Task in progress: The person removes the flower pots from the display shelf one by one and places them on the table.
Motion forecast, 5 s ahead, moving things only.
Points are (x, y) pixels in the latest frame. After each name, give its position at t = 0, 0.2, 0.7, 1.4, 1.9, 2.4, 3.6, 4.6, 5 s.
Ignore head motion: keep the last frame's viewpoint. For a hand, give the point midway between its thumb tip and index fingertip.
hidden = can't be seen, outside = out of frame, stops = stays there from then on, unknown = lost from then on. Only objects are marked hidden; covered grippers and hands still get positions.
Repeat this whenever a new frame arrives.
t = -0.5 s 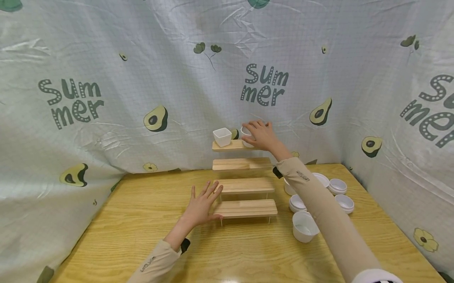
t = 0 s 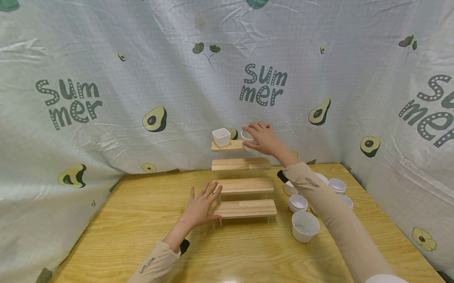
round white flower pot: (250, 137) (250, 140) (252, 149) (258, 165) (265, 180) (278, 191) (311, 212) (329, 217) (334, 221)
right hand: (239, 136) (240, 139) (241, 148) (247, 165) (254, 180) (266, 191) (297, 210) (317, 216) (322, 217)

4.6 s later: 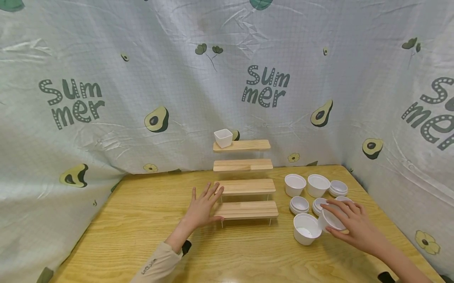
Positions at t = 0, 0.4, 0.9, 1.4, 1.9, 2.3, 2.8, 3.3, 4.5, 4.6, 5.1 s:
round white flower pot: (332, 219) (337, 223) (334, 227) stops
right hand: (319, 218) (325, 220) (322, 222) (321, 224) (320, 225) (320, 225) (319, 223) (314, 214) (263, 161) (260, 158) (245, 147)

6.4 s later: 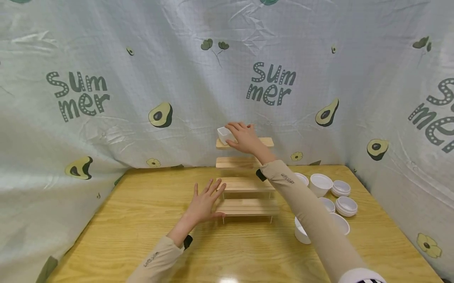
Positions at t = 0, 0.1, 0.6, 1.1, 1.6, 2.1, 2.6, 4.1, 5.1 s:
square white flower pot: (226, 135) (226, 135) (226, 136) (226, 136) (225, 135) (228, 135) (230, 137) (249, 158) (278, 179)
right hand: (222, 133) (222, 133) (220, 134) (217, 134) (216, 134) (219, 135) (221, 137) (239, 159) (267, 180)

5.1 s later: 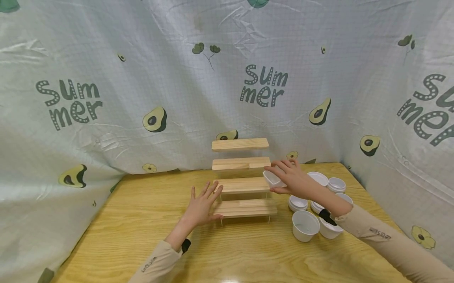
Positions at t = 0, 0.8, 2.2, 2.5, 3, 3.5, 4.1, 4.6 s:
square white flower pot: (274, 178) (307, 193) (353, 206) (356, 210) (353, 217) (352, 219) (352, 222) hidden
right hand: (264, 180) (295, 193) (341, 205) (345, 209) (343, 217) (343, 219) (343, 221) unknown

